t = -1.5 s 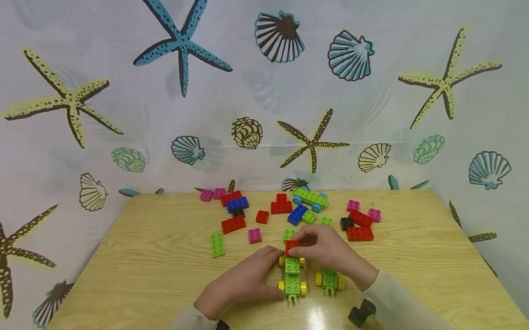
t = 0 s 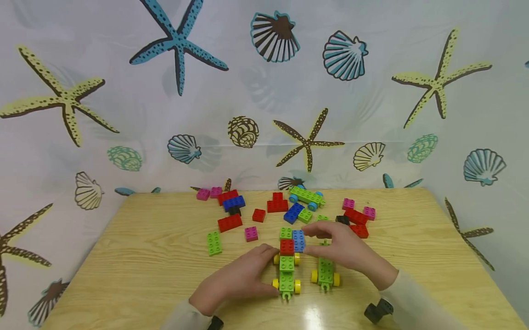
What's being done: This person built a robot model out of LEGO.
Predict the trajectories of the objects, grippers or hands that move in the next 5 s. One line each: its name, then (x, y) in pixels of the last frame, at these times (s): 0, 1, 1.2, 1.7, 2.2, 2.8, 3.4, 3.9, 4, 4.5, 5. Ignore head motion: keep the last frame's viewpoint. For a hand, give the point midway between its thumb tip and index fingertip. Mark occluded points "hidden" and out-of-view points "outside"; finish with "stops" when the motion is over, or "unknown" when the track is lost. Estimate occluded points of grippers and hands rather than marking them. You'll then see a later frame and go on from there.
green LEGO car with yellow wheels and red top: (286, 270) (254, 258) (252, 257) stops
left hand: (267, 261) (236, 250) (236, 248) (234, 246) (238, 260) (291, 259) stops
right hand: (286, 233) (303, 251) (301, 252) (297, 254) (301, 255) (301, 255) (300, 255) (300, 257) (300, 257) (307, 249) (331, 216)

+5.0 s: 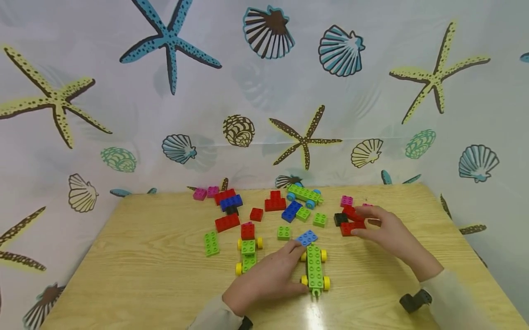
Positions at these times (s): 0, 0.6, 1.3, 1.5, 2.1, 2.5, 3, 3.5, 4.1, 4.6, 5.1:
pink square LEGO brick: (367, 210) (367, 210) (367, 209) (367, 209) (367, 209) (368, 209) (369, 208) (370, 207) (343, 218) (326, 235) (317, 251)
right hand: (329, 214) (346, 202) (344, 201) (344, 202) (343, 204) (343, 205) (344, 204) (344, 203) (321, 213) (306, 228) (298, 243)

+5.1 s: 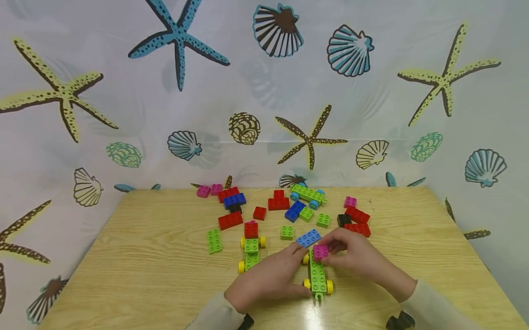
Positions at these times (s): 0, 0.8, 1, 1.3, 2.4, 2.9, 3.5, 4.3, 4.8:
green LEGO car base with yellow wheels: (317, 272) (317, 273) (318, 272) (318, 273) (317, 273) (317, 275) (314, 282) (312, 291) (311, 292)
pink square LEGO brick: (321, 251) (317, 258) (318, 258) (318, 258) (317, 260) (317, 260) (314, 267) (311, 276) (311, 277)
left hand: (295, 257) (294, 258) (294, 257) (294, 257) (294, 259) (294, 260) (292, 268) (287, 278) (286, 278)
right hand: (301, 243) (298, 249) (296, 247) (293, 247) (297, 249) (298, 250) (287, 224) (224, 216) (211, 221)

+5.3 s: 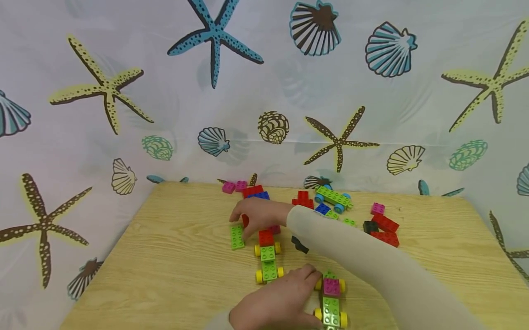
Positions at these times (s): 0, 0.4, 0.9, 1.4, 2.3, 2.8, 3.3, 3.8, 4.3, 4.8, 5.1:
green LEGO car base with yellow wheels: (331, 303) (331, 302) (331, 302) (331, 302) (333, 294) (338, 276) (336, 272) stops
pink square LEGO brick: (331, 287) (332, 287) (332, 286) (331, 286) (333, 278) (337, 262) hidden hidden hidden hidden hidden
lime green rectangular LEGO plate: (237, 237) (236, 237) (237, 231) (246, 215) (326, 225) (345, 244) (336, 256) stops
left hand: (306, 286) (305, 287) (305, 286) (306, 285) (311, 277) (314, 258) (311, 253) stops
right hand: (226, 224) (225, 229) (225, 226) (235, 209) (307, 216) (325, 233) (317, 242) (318, 243) (317, 243) (316, 241) (314, 239)

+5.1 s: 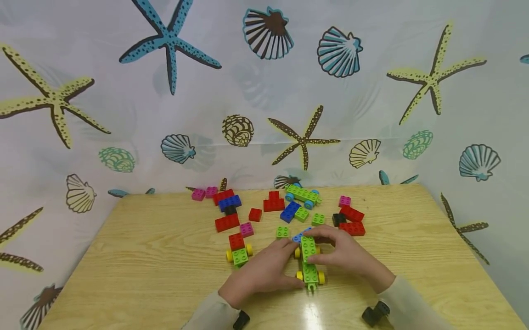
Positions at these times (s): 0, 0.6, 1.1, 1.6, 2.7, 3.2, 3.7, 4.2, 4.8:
right hand: (287, 237) (287, 238) (288, 239) (287, 237) (267, 204) (245, 207) (241, 210) (241, 210) (248, 204)

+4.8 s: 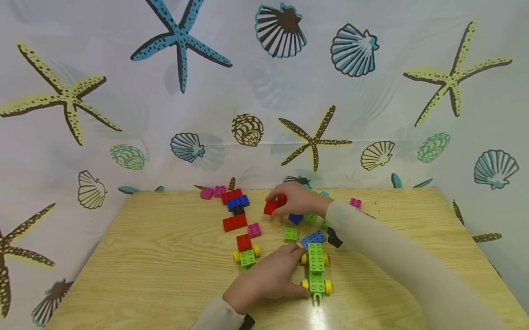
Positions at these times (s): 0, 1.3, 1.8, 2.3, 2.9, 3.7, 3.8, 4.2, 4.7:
red square LEGO brick: (270, 207) (308, 218) (314, 234) (317, 243) stops
right hand: (255, 203) (291, 211) (296, 224) (298, 232) stops

